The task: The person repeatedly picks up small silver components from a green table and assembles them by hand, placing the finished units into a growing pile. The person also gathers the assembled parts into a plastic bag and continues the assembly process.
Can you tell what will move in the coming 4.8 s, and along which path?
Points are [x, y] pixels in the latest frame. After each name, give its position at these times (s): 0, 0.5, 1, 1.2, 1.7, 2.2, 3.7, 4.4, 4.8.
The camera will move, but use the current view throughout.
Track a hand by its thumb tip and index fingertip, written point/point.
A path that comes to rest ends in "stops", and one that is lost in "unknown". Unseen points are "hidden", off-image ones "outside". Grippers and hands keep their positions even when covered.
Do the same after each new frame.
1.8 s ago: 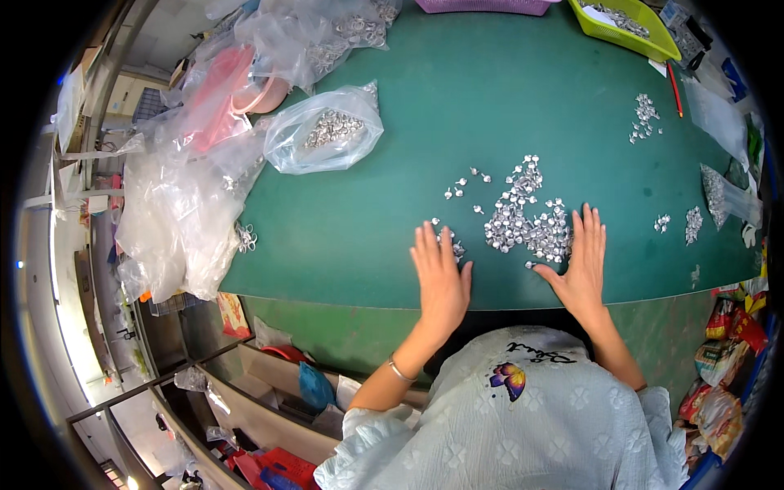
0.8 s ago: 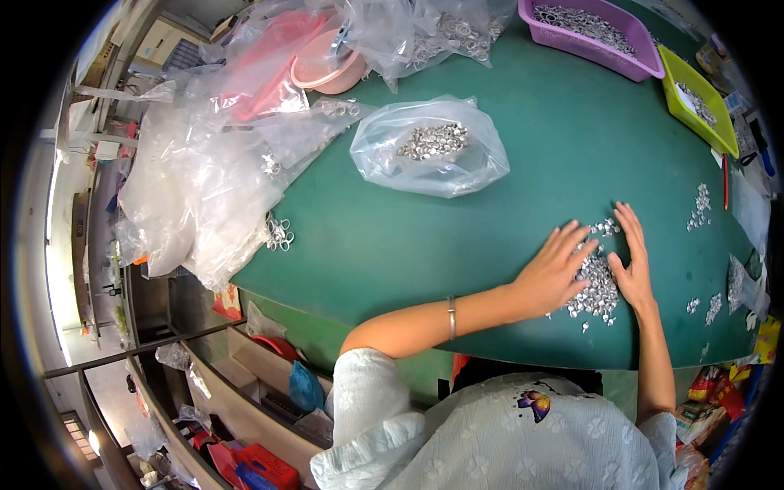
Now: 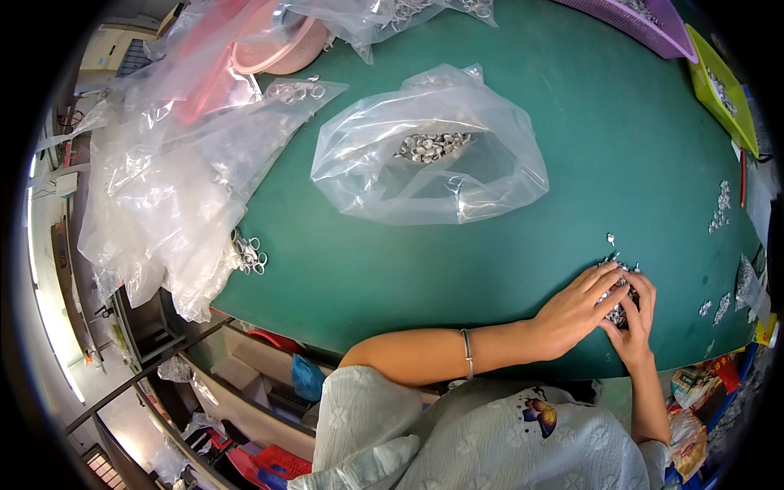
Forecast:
clear plastic bag of silver parts: [430, 149] [430, 149] [430, 149] [404, 136] [394, 121] [401, 129] [392, 121] stops
pile of small silver parts: [619, 300] [620, 288] [591, 286] [591, 286] [591, 286] [591, 286] [591, 286] [595, 274] [587, 271]
left hand: [595, 316]/[622, 284] [593, 305]/[618, 276] [487, 195]/[515, 175] [389, 172]/[392, 152] [394, 143]/[378, 135] [388, 155]/[380, 151] [437, 219]/[426, 207] [575, 313]/[602, 298] [590, 329]/[614, 317]
right hand: [597, 318]/[616, 289] [622, 280]/[629, 270] [610, 287]/[613, 276] [605, 289]/[609, 280] [605, 287]/[607, 283] [604, 285]/[607, 279] [609, 354]/[616, 339] [620, 313]/[629, 298] [646, 309]/[654, 302]

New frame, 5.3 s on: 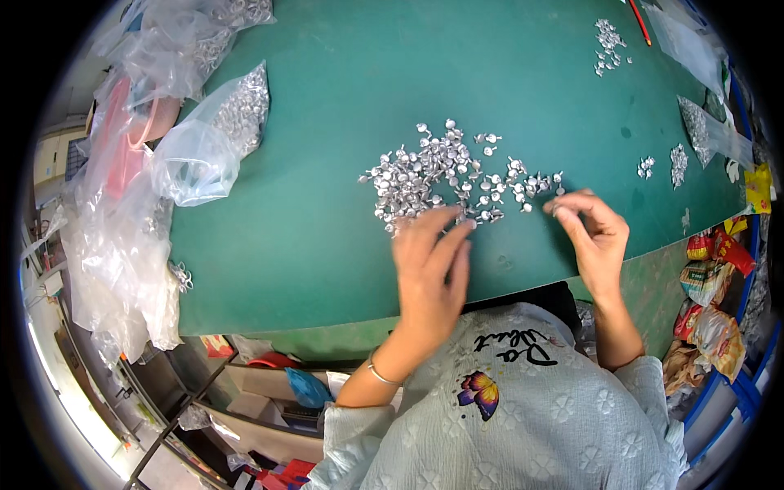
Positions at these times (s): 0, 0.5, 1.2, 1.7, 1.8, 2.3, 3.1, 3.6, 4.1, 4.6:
small silver component: [551, 209] [535, 272] [527, 282] hidden hidden hidden hidden hidden hidden hidden
small silver component: hidden hidden hidden [536, 186] [545, 204] [536, 268] [503, 271] hidden hidden hidden
small silver component: hidden hidden hidden hidden hidden hidden [558, 188] [549, 265] [552, 275] [558, 280]
left hand: [460, 248]/[472, 223] [522, 285]/[527, 262] [517, 280]/[518, 281] [502, 266]/[513, 256] [507, 263]/[511, 243] [520, 277]/[527, 259] [498, 257]/[506, 261] [541, 278]/[545, 247] [542, 284]/[547, 266] [547, 291]/[552, 272]
right hand: [557, 210]/[555, 200] [539, 277]/[537, 265] [536, 284]/[538, 281] [546, 193]/[546, 181] [550, 207]/[551, 197] [542, 272]/[540, 258] [561, 200]/[567, 185] [559, 256]/[545, 269] [560, 266]/[549, 276] [567, 269]/[553, 283]

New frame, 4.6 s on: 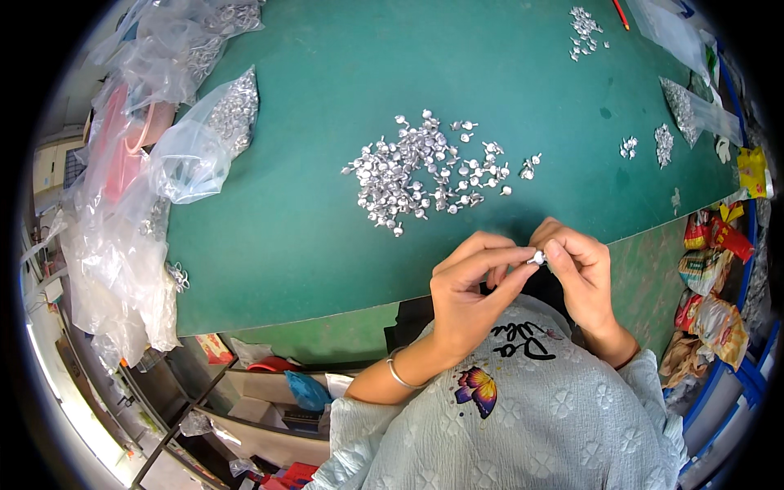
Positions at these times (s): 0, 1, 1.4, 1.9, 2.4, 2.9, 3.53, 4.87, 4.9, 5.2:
small silver component: hidden [531, 162] [546, 167] [529, 240] [535, 254] [509, 262] hidden hidden hidden hidden
left hand: [529, 270]/[530, 249] [504, 245]/[508, 230] [506, 242]/[508, 225] [521, 250]/[524, 230] [528, 265]/[530, 240] [502, 243]/[506, 253] [503, 186]/[495, 182] [546, 200]/[542, 208] [551, 198]/[546, 205] [582, 210]/[572, 212]
right hand: [546, 246]/[534, 261] [538, 168]/[541, 162] [550, 168]/[550, 166] [535, 243]/[540, 230] [541, 258]/[552, 247] [540, 178]/[544, 163] [517, 163]/[519, 157] unknown

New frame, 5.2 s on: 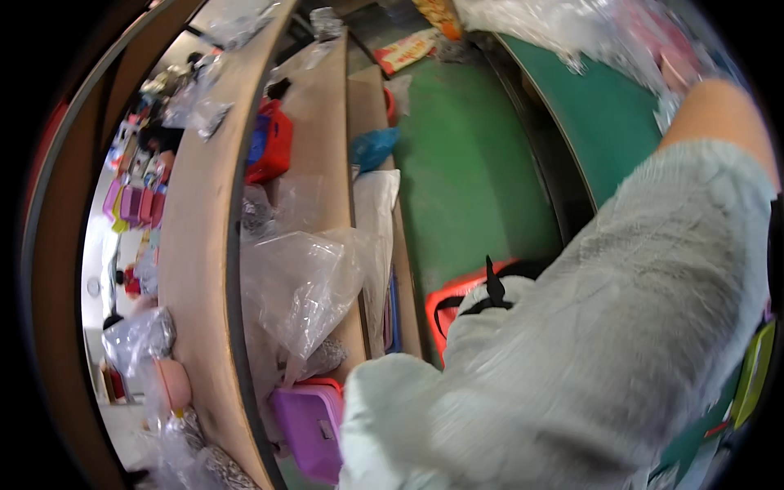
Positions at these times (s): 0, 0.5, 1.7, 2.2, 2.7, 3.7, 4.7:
small silver component: hidden hidden [659, 347] [647, 333] hidden hidden hidden
small silver component: hidden hidden [681, 354] [681, 354] [658, 353] [651, 354] hidden
left hand: [657, 396]/[655, 390] [662, 401]/[663, 393] [656, 337]/[671, 335] [656, 323]/[653, 330] [647, 353]/[664, 348] [641, 359]/[645, 355] [647, 353]/[655, 350]

